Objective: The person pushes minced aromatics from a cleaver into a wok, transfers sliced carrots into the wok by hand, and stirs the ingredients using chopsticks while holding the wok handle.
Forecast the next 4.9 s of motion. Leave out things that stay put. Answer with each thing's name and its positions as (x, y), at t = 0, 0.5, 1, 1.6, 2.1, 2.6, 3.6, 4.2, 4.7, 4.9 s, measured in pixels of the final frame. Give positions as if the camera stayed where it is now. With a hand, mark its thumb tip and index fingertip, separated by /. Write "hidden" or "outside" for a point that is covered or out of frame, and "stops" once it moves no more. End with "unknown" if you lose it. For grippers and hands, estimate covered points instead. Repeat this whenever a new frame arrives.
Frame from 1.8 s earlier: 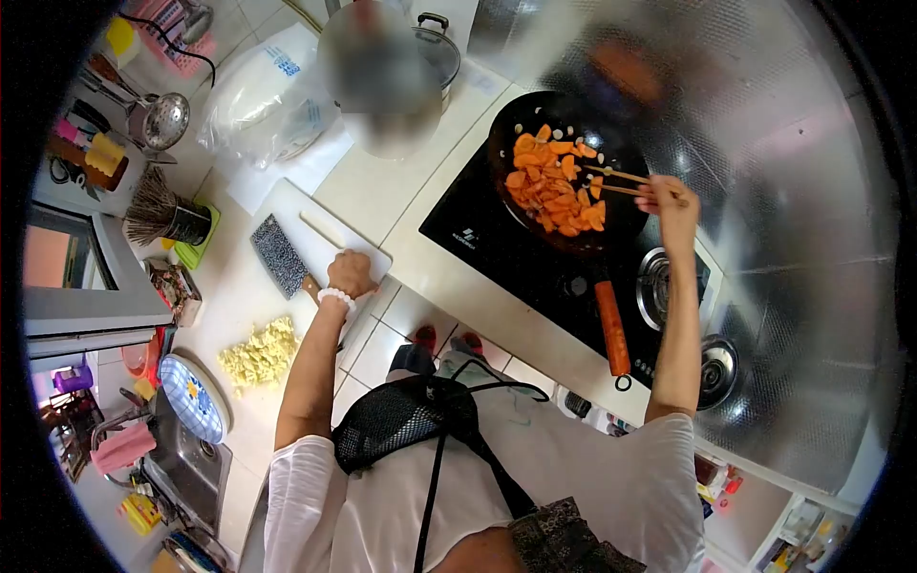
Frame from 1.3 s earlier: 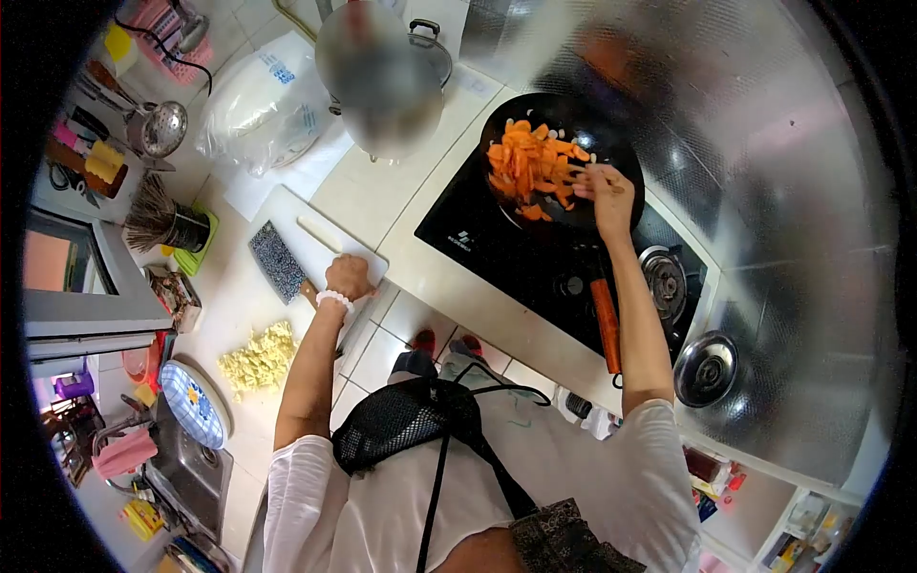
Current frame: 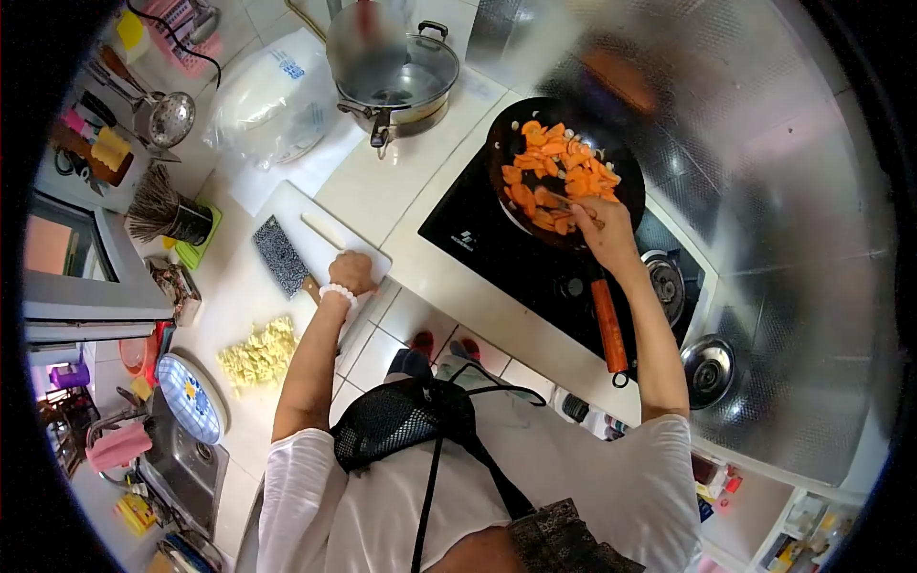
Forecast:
pair of wooden chopsticks: (570, 205) (584, 212) (607, 188) (625, 179) (605, 167) (609, 136) (569, 134) (567, 133) (555, 139) (550, 146)
sliced carrots: (557, 175) (562, 177) (558, 177) (556, 179) (556, 180) (557, 179) (548, 191) (549, 190) (541, 192) (541, 192)
right hand: (576, 208)/(576, 204) (588, 210)/(585, 210) (619, 191)/(614, 189) (633, 173)/(626, 174) (615, 157)/(605, 163) (632, 134)/(623, 140) (584, 130)/(579, 140) (590, 127)/(582, 135) (569, 133)/(564, 138) (576, 135)/(570, 142)

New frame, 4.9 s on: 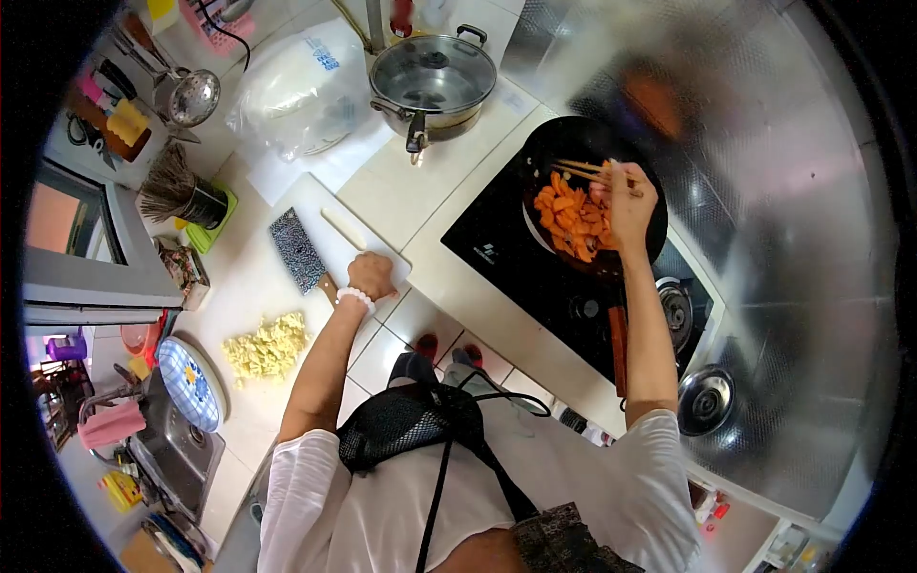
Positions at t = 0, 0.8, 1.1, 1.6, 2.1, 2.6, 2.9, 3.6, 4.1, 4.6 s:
pair of wooden chopsticks: (587, 172) (591, 214) (620, 217) (635, 218) (633, 216) (624, 211) (665, 229) (660, 260) (685, 282) (666, 279)
sliced carrots: (573, 216) (587, 216) (593, 217) (607, 213) (614, 203) (605, 190) (610, 199) (626, 228) (636, 230) (632, 233)
left hand: (395, 299)/(380, 276) (394, 298)/(381, 277) (396, 298)/(379, 278) (394, 297)/(380, 276) (395, 295)/(379, 272) (395, 300)/(379, 275) (396, 297)/(379, 272) (611, 394)/(593, 395) (647, 370)/(640, 370) (545, 370)/(542, 347)
right hand: (614, 164)/(607, 169) (596, 209)/(589, 212) (633, 214)/(635, 215) (646, 222)/(645, 218) (641, 217)/(640, 220) (638, 208)/(635, 207) (675, 226)/(672, 228) (681, 258)/(675, 251) (707, 289)/(699, 279) (687, 277)/(675, 272)

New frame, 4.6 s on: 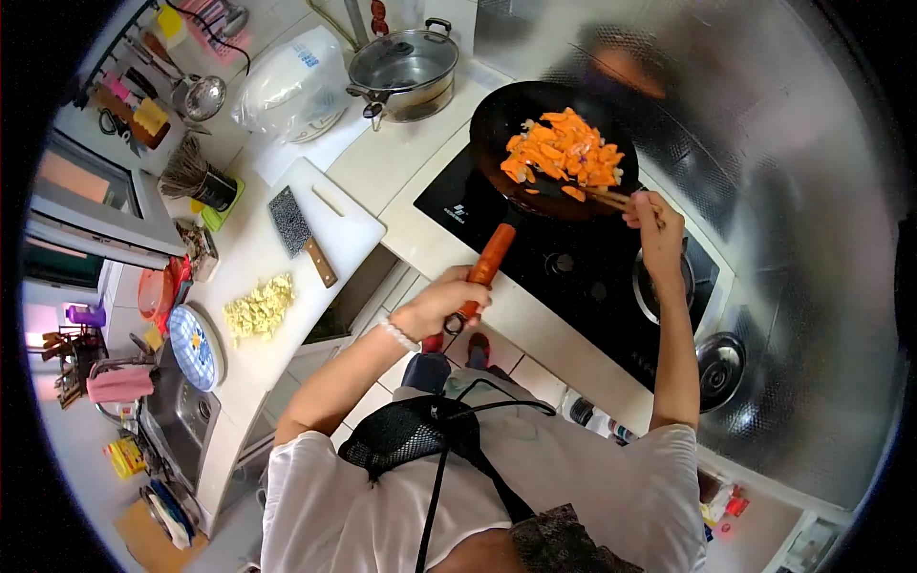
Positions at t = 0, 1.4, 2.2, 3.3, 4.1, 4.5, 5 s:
pair of wooden chopsticks: (619, 202) (555, 145) (557, 184) (572, 145) (565, 171) (608, 158) (565, 162)
sliced carrots: (563, 152) (548, 146) (542, 144) (552, 155) (544, 160) (553, 162) (544, 160)
left hand: (488, 303)/(491, 284) (489, 288)/(478, 284) (440, 255)/(440, 254) (432, 244)/(437, 242) stops
right hand: (639, 194)/(630, 196) (567, 146)/(569, 144) (567, 187)/(565, 183) (580, 144)/(579, 145) (572, 170)/(571, 170) (620, 157)/(619, 157) (579, 164)/(578, 162)

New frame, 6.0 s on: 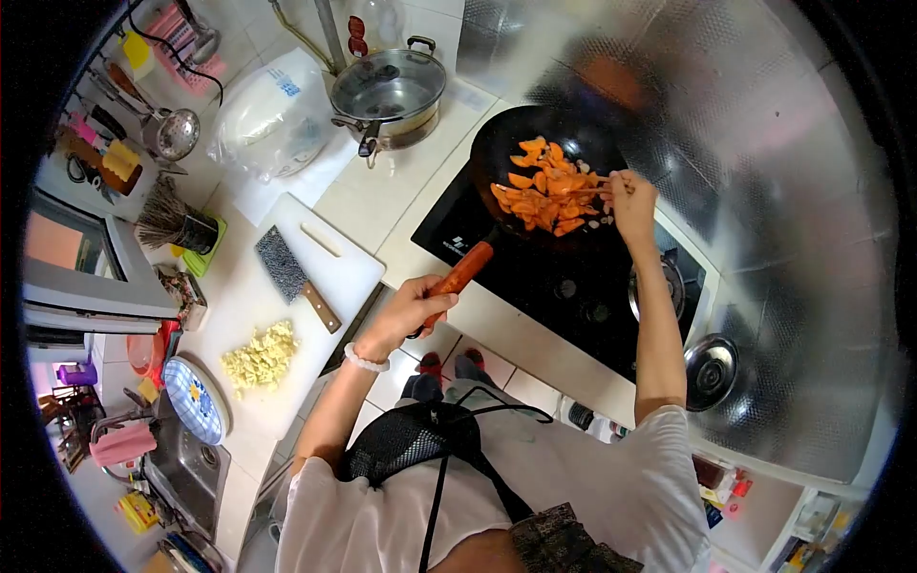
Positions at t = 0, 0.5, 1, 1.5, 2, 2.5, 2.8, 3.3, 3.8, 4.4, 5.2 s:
pair of wooden chopsticks: (596, 188) (576, 194) (572, 212) (605, 211) (631, 217) (566, 200) (608, 188) (584, 187) (569, 194) (644, 271) (684, 353)
left hand: (456, 298)/(456, 295) (459, 298)/(458, 295) (461, 299)/(458, 298) (462, 299)/(460, 296) (463, 298)/(458, 302) (462, 300)/(459, 299) (461, 301)/(457, 301) (461, 301)/(458, 301) (459, 300)/(458, 300) (398, 315)/(409, 308) (349, 371)/(363, 369)
right hand: (606, 173)/(602, 180) (576, 188)/(573, 187) (577, 206)/(574, 208) (615, 201)/(609, 212) (652, 203)/(645, 216) (570, 196)/(572, 192) (615, 179)/(612, 185) (594, 169)/(594, 173) (576, 193)/(582, 194) (697, 325)/(686, 305) (725, 409)/(713, 394)

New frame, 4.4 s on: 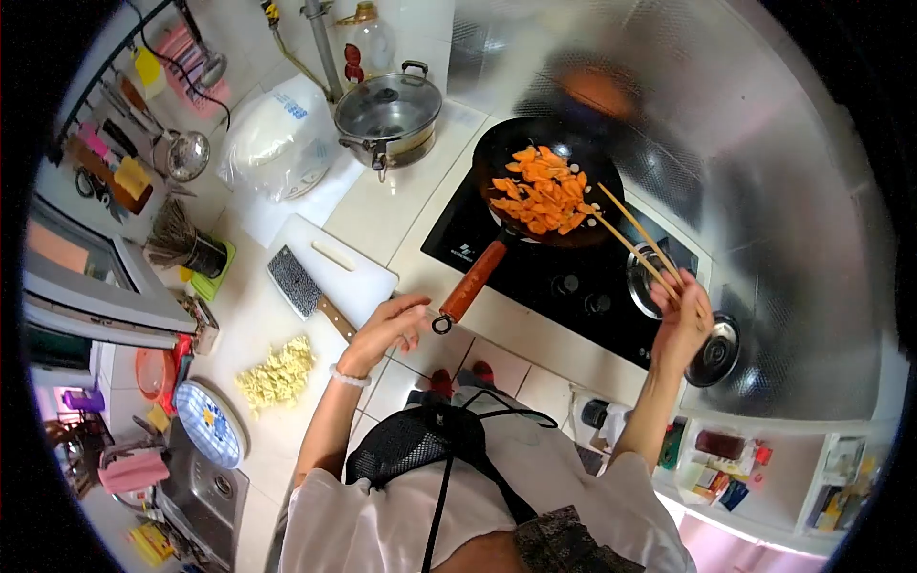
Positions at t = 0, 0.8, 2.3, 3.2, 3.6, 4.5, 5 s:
pair of wooden chopsticks: (640, 245) (687, 319) (697, 377) (688, 383) (669, 385) (650, 415) (633, 374)
left hand: (423, 309)/(430, 305) (375, 371)/(389, 370) (419, 453)/(428, 449) (389, 408)/(399, 408) (360, 372)/(372, 374) (354, 352)/(364, 356) (361, 357)/(373, 358)
right hand: (694, 283)/(682, 270) (734, 367)/(720, 353) (734, 407)/(723, 399) (723, 425)/(712, 412) (702, 436)/(692, 421) (692, 465)/(678, 444) (644, 362)/(644, 362)

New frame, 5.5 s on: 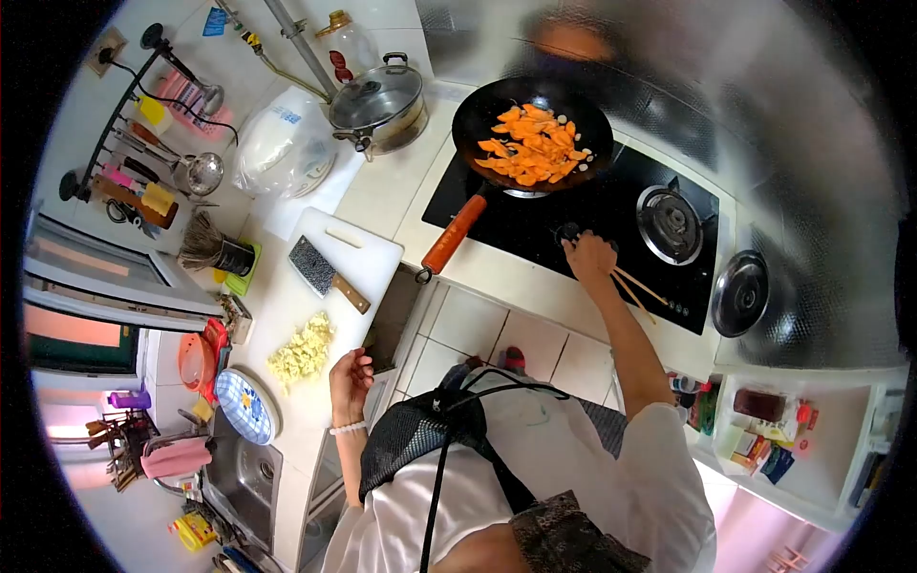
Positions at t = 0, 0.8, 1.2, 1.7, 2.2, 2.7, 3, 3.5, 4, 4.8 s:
pair of wooden chopsticks: (630, 291) (623, 277) (623, 274) (643, 125) (533, 165) (541, 155) (534, 134) (523, 127) (531, 122) (514, 122)
left hand: (351, 352)/(362, 350) (360, 343)/(371, 340) (366, 332)/(377, 330) (411, 261)/(412, 258) (454, 250)/(456, 243) (447, 242)/(456, 245) (442, 237)/(447, 246) (447, 243)/(453, 246) stops
right hand: (565, 242)/(584, 244) (562, 235)/(579, 234) (562, 235)/(578, 235) (691, 107)/(666, 103) (541, 166)/(543, 164) (553, 130)/(558, 145) (535, 130)/(543, 135) (540, 111)/(537, 123) (542, 109)/(548, 119) (514, 111)/(514, 120)

